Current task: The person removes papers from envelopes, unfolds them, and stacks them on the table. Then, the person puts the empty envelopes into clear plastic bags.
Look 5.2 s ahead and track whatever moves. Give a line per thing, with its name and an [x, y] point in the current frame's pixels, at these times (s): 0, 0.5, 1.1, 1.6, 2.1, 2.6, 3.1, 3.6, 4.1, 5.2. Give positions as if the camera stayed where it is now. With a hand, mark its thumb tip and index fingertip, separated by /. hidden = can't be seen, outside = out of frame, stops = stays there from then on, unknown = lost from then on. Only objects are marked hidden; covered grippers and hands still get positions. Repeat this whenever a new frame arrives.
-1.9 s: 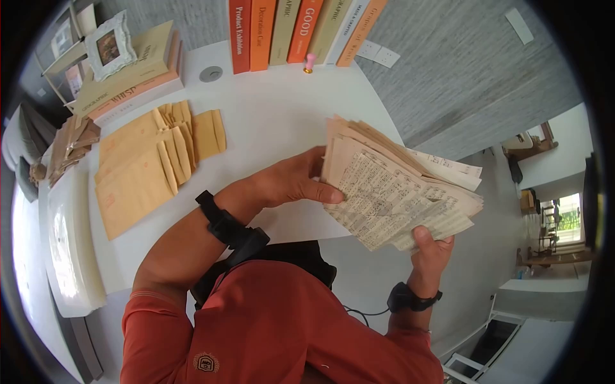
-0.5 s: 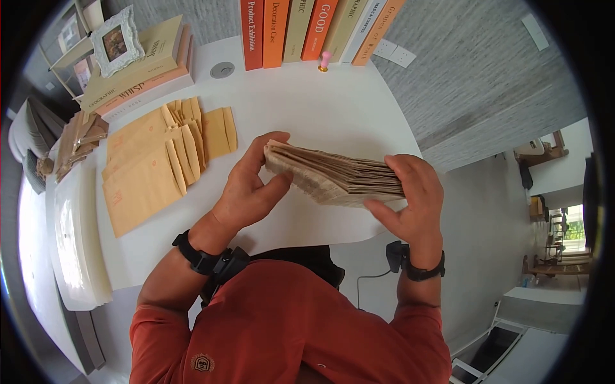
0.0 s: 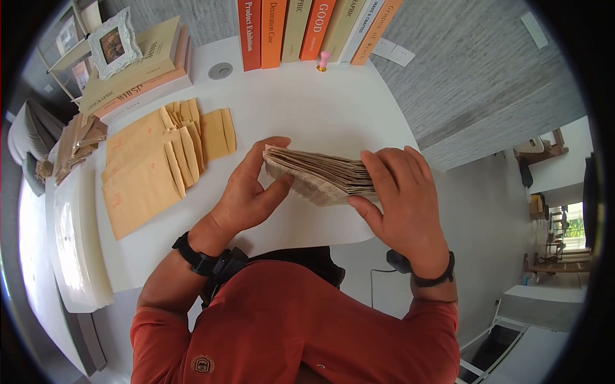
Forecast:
stack of vintage sheet music: [327, 176] [373, 116] [374, 129] stops
stack of yellow envelopes: [161, 163] [161, 163] [161, 163] [160, 169] [205, 210] [216, 213] [223, 155] [220, 198] [217, 203] [222, 198]
left hand: [287, 177]/[287, 142] [276, 131]/[270, 96] [93, 205]/[84, 187] [141, 159]/[132, 123] [187, 214]/[166, 202] [214, 220]/[223, 201] [171, 182]/[175, 168] [211, 200]/[198, 177] [152, 238]/[133, 197] [199, 214]/[183, 184]
right hand: [356, 202]/[367, 156] [404, 120]/[402, 117] [394, 118]/[407, 112] [182, 262]/[194, 249] [224, 205]/[244, 179] [239, 200]/[251, 174] [391, 149]/[376, 116] [265, 210]/[286, 148] [288, 201]/[294, 172] [293, 175]/[308, 142]

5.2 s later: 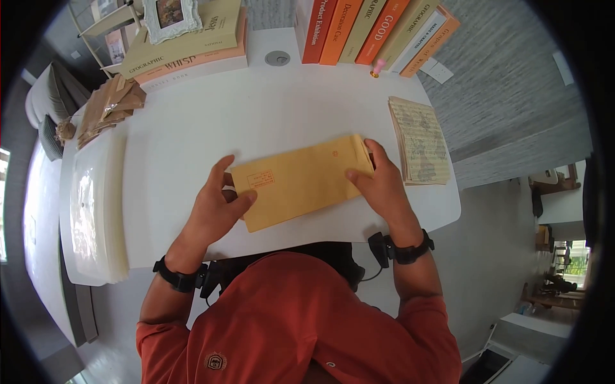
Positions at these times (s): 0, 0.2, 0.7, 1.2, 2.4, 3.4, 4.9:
stack of yellow envelopes: [303, 181] [304, 181] [308, 182] [326, 185] stops
cream music sheet with grey pattern: [420, 141] [420, 141] [420, 141] [420, 141] [325, 123] [367, 153] [418, 162]
left hand: [253, 196]/[235, 164] [258, 204]/[252, 155] [288, 219]/[294, 169] [288, 218]/[297, 162] [310, 127]/[319, 105] [352, 133]/[359, 116] [329, 212]/[335, 152]
right hand: [352, 171]/[367, 143] [350, 171]/[367, 142] [347, 180]/[361, 149] [440, 132]/[446, 148] [439, 134]/[446, 148] [443, 186]/[432, 175] [442, 184]/[444, 171]

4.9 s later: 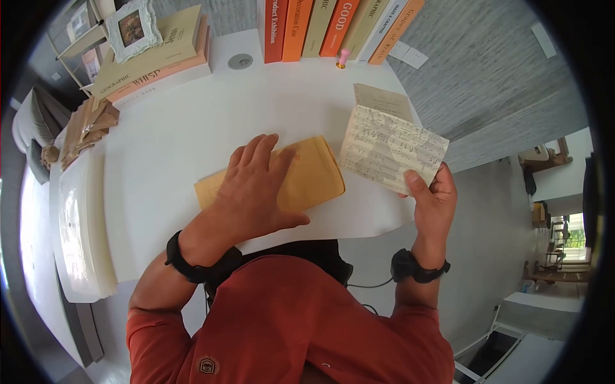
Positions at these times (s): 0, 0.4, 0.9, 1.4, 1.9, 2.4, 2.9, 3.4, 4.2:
yellow envelope: [279, 178] [276, 180] [271, 178] [274, 178] [276, 174] [271, 171] [194, 129] [187, 138] [187, 138]
cream music sheet with grey pattern: [392, 150] [369, 149] [362, 176] [345, 169] [329, 172] hidden hidden hidden hidden
Piano Forte title music sheet: [384, 103] [384, 103] [384, 103] [384, 103] [384, 103] [384, 103] [384, 103] [397, 125] [368, 145]
left hand: [294, 210]/[292, 148] [292, 211]/[297, 152] [288, 209]/[302, 149] [287, 211]/[311, 148] [289, 213]/[315, 147] [283, 206]/[307, 144] [203, 154]/[209, 97] [222, 193]/[219, 160] [317, 158]/[330, 143]
right hand: [412, 169]/[414, 156] [388, 164]/[392, 154] [388, 180]/[385, 164] [387, 166]/[382, 160] [344, 175]/[342, 165] [335, 168]/[332, 158] [421, 143]/[431, 140] [408, 139]/[413, 138] [395, 198]/[390, 190]

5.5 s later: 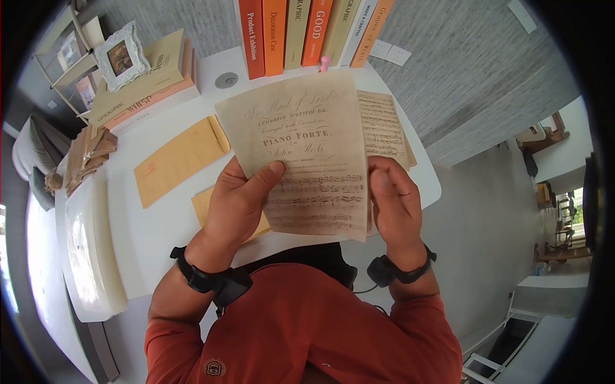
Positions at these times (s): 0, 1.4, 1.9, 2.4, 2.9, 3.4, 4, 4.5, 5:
yellow envelope: [216, 209] [216, 209] [259, 186] [259, 191] [258, 192] [259, 191] [259, 191] [244, 185] [183, 155]
Piano Forte title music sheet: [303, 156] [343, 141] [341, 143] [338, 153] [332, 171] [323, 173] [316, 188] hidden hidden
left hand: [276, 166]/[282, 140] [288, 220]/[280, 164] [287, 220]/[283, 156] [284, 222]/[279, 159] [285, 224]/[279, 167] [287, 227]/[286, 165] [289, 229]/[288, 162] [275, 220]/[273, 153] [205, 182]/[198, 138]
right hand: [370, 176]/[359, 157] [389, 162]/[386, 149] [378, 167]/[379, 155] [369, 173]/[369, 163] [364, 181]/[358, 170] [353, 171]/[346, 165] [328, 184]/[323, 175] [349, 176]/[335, 169] [392, 132]/[414, 132]

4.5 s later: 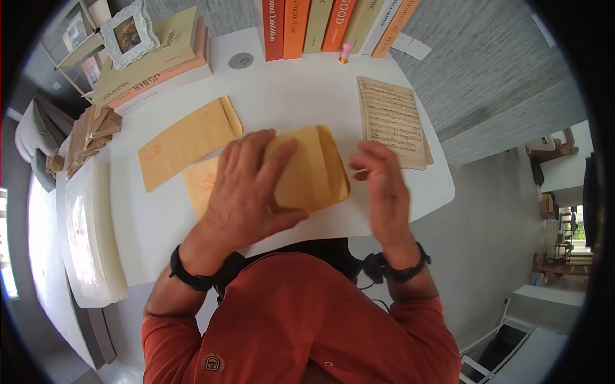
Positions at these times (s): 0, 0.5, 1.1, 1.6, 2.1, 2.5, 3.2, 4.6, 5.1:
yellow envelope: [261, 175] [189, 145] stops
tan music sheet with bold notes: [394, 122] [394, 122] [409, 122] [458, 129] [255, 135] [285, 152] [306, 155] [380, 161] [382, 182]
music sheet with portrait illustration: hidden hidden hidden hidden [393, 124] [437, 115] hidden hidden hidden
left hand: [290, 212]/[294, 141] [215, 167]/[209, 120] [252, 187]/[252, 160] [324, 182]/[331, 148] [224, 170]/[228, 145] [232, 173]/[247, 144] [275, 159]/[267, 123] [300, 217]/[301, 158] [303, 228]/[320, 162]
right hand: [373, 172]/[357, 163] [412, 127]/[433, 129] [424, 133]/[423, 129] [428, 168]/[425, 140] [417, 128]/[421, 136] [456, 135]/[449, 132] [357, 191]/[381, 136] [402, 172]/[399, 169] [387, 178]/[382, 176]

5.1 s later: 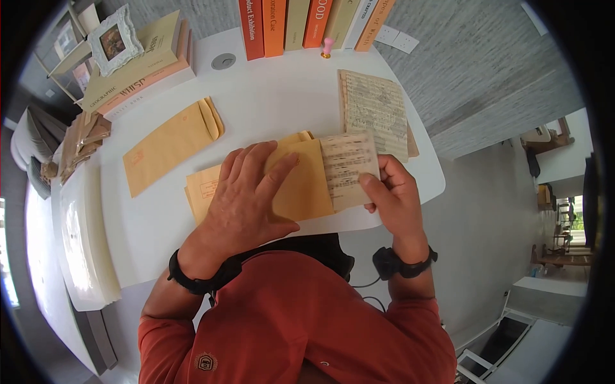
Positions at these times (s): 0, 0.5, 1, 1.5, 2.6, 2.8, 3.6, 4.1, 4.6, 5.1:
yellow envelope: [266, 186] [262, 181] [234, 174] [171, 145] stops
tan music sheet with bold notes: [348, 171] [318, 161] hidden hidden hidden hidden hidden hidden hidden hidden
grey-patterned music sheets: [377, 112] [377, 112] [377, 112] [373, 116] [331, 142] [326, 142] [320, 147] [314, 157] [320, 169] [295, 158]
left hand: [284, 224]/[294, 156] [279, 223]/[286, 151] [255, 213]/[259, 142] [188, 161]/[178, 109] [275, 162]/[262, 109] [271, 168]/[255, 110] [272, 180]/[264, 123] [276, 184]/[280, 145] [261, 174]/[266, 165] [248, 172]/[247, 151]
right hand: [367, 170]/[363, 168] [328, 179]/[325, 171] [340, 161]/[339, 149] [389, 128]/[404, 127] [378, 160]/[370, 144] [377, 155]/[367, 143] [366, 161]/[381, 129] [356, 178]/[390, 126] [352, 188]/[364, 155] [338, 173]/[341, 155]

